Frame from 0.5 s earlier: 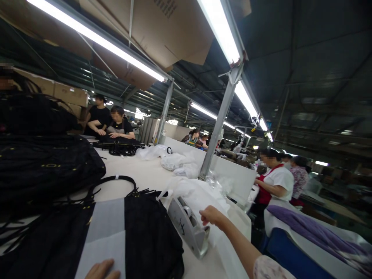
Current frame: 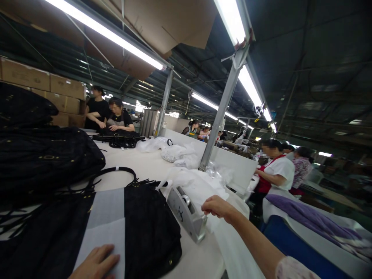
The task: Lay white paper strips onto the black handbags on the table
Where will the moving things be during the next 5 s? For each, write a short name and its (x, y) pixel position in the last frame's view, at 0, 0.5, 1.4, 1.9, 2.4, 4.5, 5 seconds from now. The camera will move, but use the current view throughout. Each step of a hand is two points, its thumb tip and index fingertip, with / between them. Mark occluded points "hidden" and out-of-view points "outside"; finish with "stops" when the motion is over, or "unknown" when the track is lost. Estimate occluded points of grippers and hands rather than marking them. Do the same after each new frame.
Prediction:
piece of clear tape: (202, 212) (171, 214) (115, 217) (114, 217) (116, 215) hidden hidden
piece of clear tape: hidden hidden hidden hidden hidden (208, 218) (192, 232)

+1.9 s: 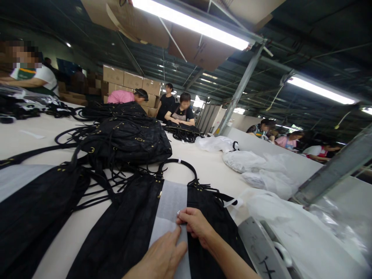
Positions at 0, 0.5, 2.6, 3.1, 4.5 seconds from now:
piece of clear tape: hidden hidden outside outside (161, 218)
left hand: outside/(183, 250) (176, 261)/(183, 253) (165, 253)/(169, 242) (166, 262)/(170, 250) unknown
right hand: (179, 214)/(179, 218) (182, 207)/(185, 204) outside outside (165, 227)/(161, 218)

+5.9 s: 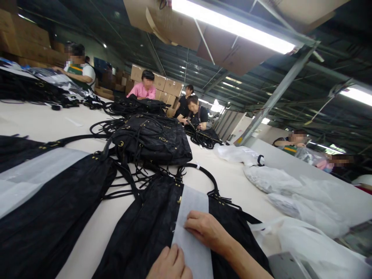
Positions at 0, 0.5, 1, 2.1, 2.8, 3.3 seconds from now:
white paper strip: (193, 232) (192, 232) (191, 233) (192, 230) (193, 240) (191, 240)
right hand: (187, 227)/(186, 234) (182, 227)/(175, 221) (184, 217)/(181, 223) (185, 199)/(187, 201) (188, 204)/(184, 195) (173, 251)/(176, 220)

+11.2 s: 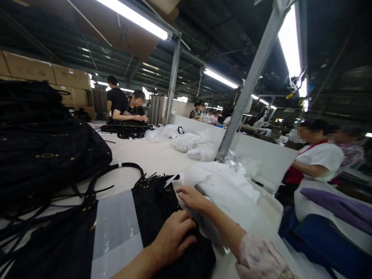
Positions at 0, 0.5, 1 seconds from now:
left hand: (195, 239)/(195, 235) (200, 244)/(204, 243) (200, 254)/(206, 245)

